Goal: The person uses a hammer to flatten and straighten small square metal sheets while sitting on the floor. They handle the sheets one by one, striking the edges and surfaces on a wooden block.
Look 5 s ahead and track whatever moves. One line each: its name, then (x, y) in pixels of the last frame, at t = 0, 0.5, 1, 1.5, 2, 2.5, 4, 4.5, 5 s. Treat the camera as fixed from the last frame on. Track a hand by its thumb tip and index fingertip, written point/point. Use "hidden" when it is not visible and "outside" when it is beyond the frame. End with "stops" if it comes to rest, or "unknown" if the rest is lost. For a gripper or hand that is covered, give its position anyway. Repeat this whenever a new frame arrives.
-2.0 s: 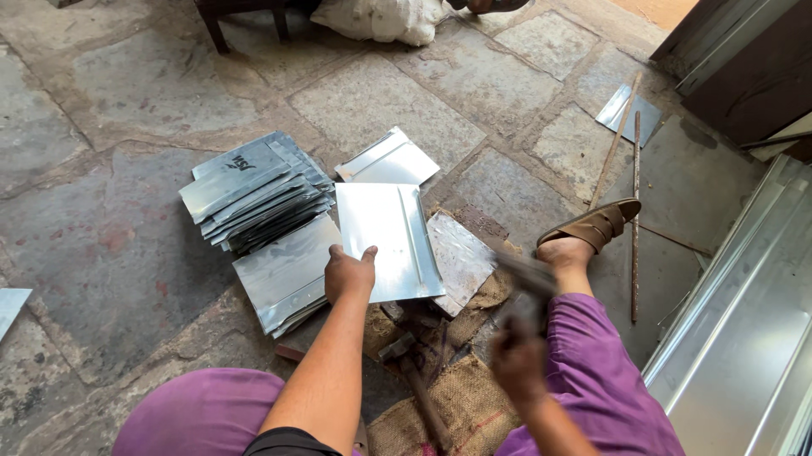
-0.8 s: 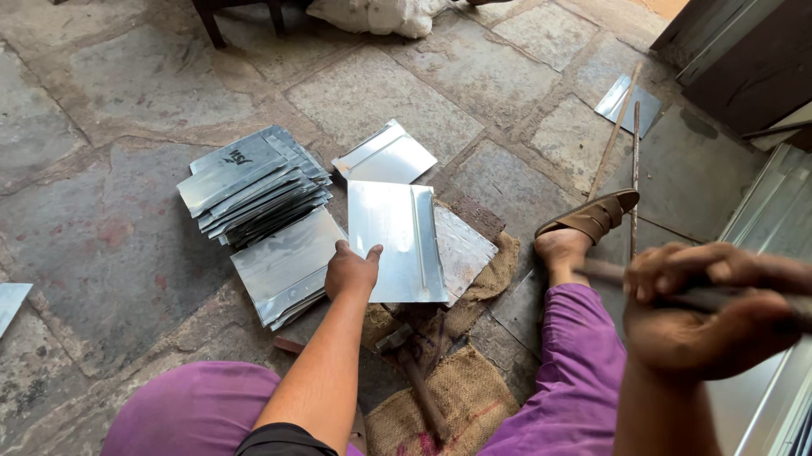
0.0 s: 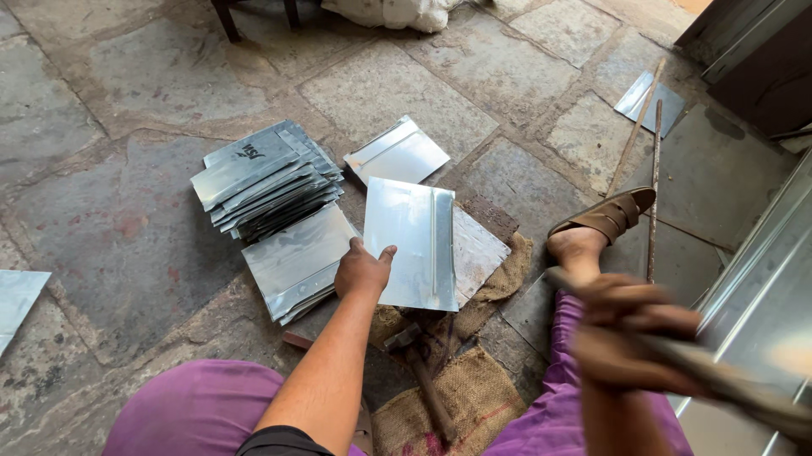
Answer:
shiny metal sheet with folded edge: (410, 243) (412, 247) (413, 248) (415, 251) (417, 258) (419, 265) (409, 272) (443, 279) (415, 279)
ball-peen hammer: (704, 370) (675, 242) (504, 249) (501, 276) (721, 369) (611, 230) (708, 296) (592, 229) (483, 245)
left hand: (396, 250)/(358, 245) (396, 252)/(359, 248) (396, 254)/(361, 251) (398, 255)/(361, 250) (401, 259)/(363, 252) (399, 267)/(363, 259) (389, 275)/(353, 263) (420, 282)/(386, 263) (399, 282)/(357, 275)
right hand: (642, 347)/(602, 304) (643, 288)/(599, 274) (510, 281)/(500, 310) (510, 284)/(504, 286) (650, 344)/(605, 316) (600, 270)/(570, 268) (649, 309)/(609, 276) (592, 256)/(569, 272) (492, 261)/(491, 278)

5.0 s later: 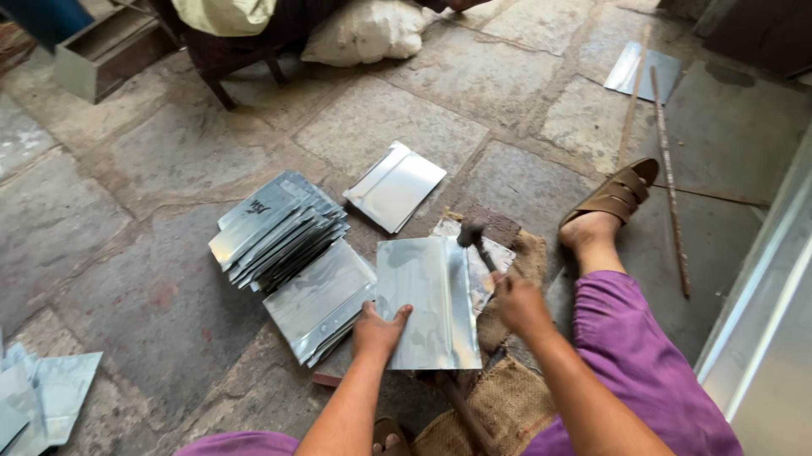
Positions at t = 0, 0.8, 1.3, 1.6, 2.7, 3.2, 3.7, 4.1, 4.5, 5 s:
shiny metal sheet with folded edge: (426, 301) (430, 293) (411, 266) (407, 262) (412, 266) (412, 268) (415, 269) (414, 273) stops
ball-peen hammer: (485, 257) (533, 210) (676, 328) (504, 255) (493, 315) (514, 318) (611, 328) (518, 270) (491, 308) (488, 300)
left hand: (411, 308)/(371, 306) (412, 297)/(374, 296) (399, 275)/(364, 283) (393, 275)/(360, 284) (397, 276)/(366, 285) (397, 277)/(366, 288) (400, 279)/(370, 290) stops
right hand: (495, 272)/(499, 289) (532, 236)/(522, 254) (556, 309)/(548, 283) (506, 282)/(512, 284) (502, 333)/(511, 348) (519, 338)/(516, 343) (597, 343)/(558, 329) (522, 313)/(522, 321) (502, 326)/(506, 338) (506, 319)/(508, 335)

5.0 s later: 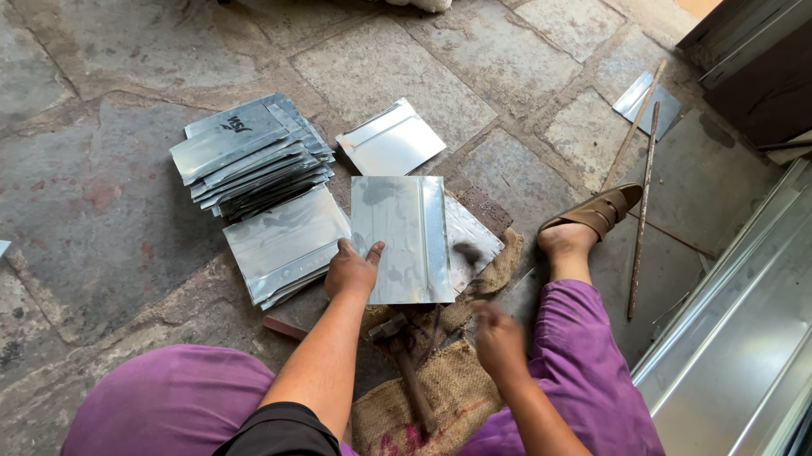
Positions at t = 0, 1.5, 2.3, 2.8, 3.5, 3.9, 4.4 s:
shiny metal sheet with folded edge: (400, 239) (407, 244) (407, 251) (412, 251) stops
ball-peen hammer: (473, 279) (572, 214) (605, 277) (608, 236) (565, 261) (606, 212) (515, 225)
left hand: (384, 245)/(348, 251) (387, 249)/(353, 254) (389, 253)/(353, 256) (392, 254)/(355, 255) stops
right hand: (488, 300)/(484, 316) (574, 259)/(548, 277) (548, 293)/(528, 281) (588, 281)/(563, 272) (537, 289)/(519, 276) (595, 263)/(572, 269) (515, 257)/(504, 269)

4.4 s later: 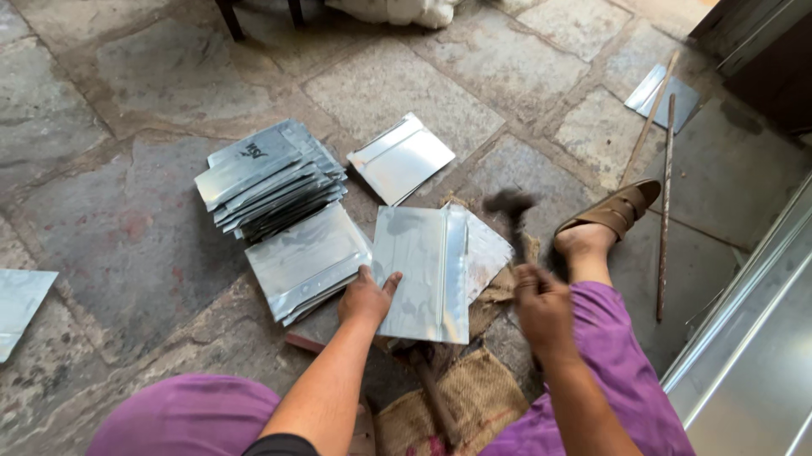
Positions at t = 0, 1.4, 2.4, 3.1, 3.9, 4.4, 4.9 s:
shiny metal sheet with folded edge: (421, 274) (419, 281) (420, 287) (423, 287) (417, 290) (431, 268) (440, 286)
ball-peen hammer: (518, 237) (590, 222) (510, 236) (546, 197) (487, 244) (512, 277) (770, 263)
left hand: (400, 277)/(365, 276) (396, 280)/(363, 278) (396, 284)/(360, 277) (397, 284)/(361, 278) (392, 284)/(357, 281) (396, 251)/(394, 256) (398, 274)/(383, 273)
right hand: (519, 269)/(509, 281) (573, 268)/(555, 255) (511, 264)/(501, 271) (544, 231)/(530, 244) (493, 258)/(498, 261) (514, 288)/(504, 298) (696, 286)/(676, 251)

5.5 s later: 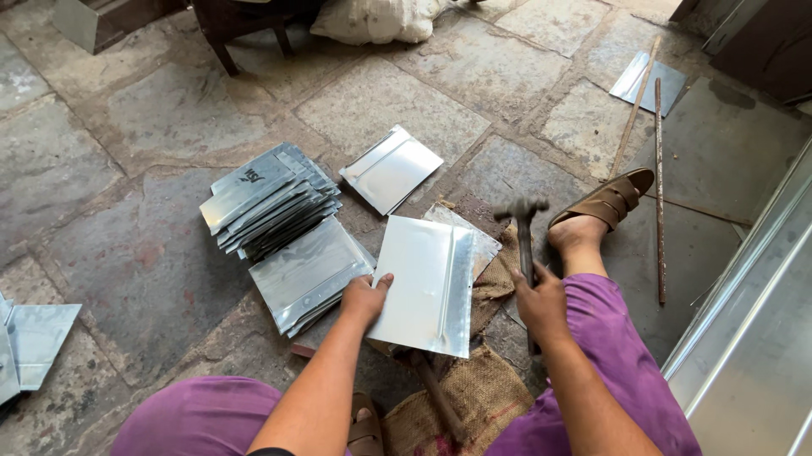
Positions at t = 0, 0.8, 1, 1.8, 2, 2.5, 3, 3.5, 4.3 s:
shiny metal sheet with folded edge: (422, 285) (435, 275) (433, 278) (433, 278) (433, 278) (433, 278) (440, 274) (419, 249) (416, 247)
ball-peen hammer: (525, 247) (579, 244) (579, 240) (548, 253) (553, 253) (569, 241) (556, 250) (651, 351) (489, 284)
left hand: (391, 275)/(382, 284) (377, 266)/(382, 266) (383, 261)/(379, 245) (516, 448)/(539, 449) outside (491, 410)/(513, 415) (416, 289)/(408, 298) (406, 261)/(376, 273) (404, 257)/(375, 270)
right hand: (513, 272)/(522, 264) (560, 267)/(559, 272) (559, 267)/(558, 269) (535, 279)/(537, 280) (536, 278)/(539, 280) (548, 266)/(551, 274) (536, 271)/(540, 269) (512, 310)/(515, 299) (487, 300)/(496, 306)

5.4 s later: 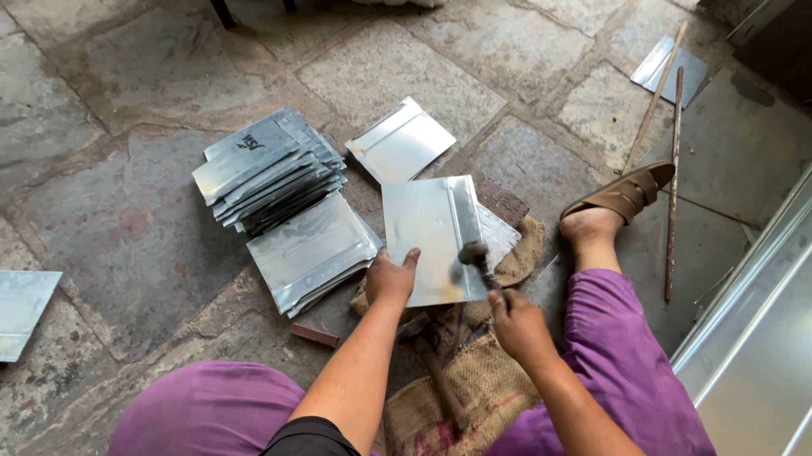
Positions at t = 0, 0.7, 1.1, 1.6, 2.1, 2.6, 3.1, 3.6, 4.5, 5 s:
ball-peen hammer: (488, 279) (489, 267) (486, 273) (487, 272) (487, 272) (487, 271) (491, 272) (490, 272) (605, 253) (497, 248)
left hand: (420, 250)/(385, 255) (424, 249)/(395, 254) (425, 250)/(389, 249) (434, 252)/(384, 245) (434, 251)/(384, 243) (434, 253)/(387, 245) (437, 253)/(388, 245) (438, 253)/(387, 245) (431, 260)/(388, 254) (429, 259)/(390, 256)
right hand: (496, 287)/(501, 293) (496, 281)/(503, 293) (492, 288)/(499, 305) (491, 287)/(496, 303) (490, 286)/(495, 305) (490, 288)/(496, 299) (491, 287)/(496, 307) (491, 286)/(498, 309) (585, 282)/(560, 287) (511, 265)/(502, 284)

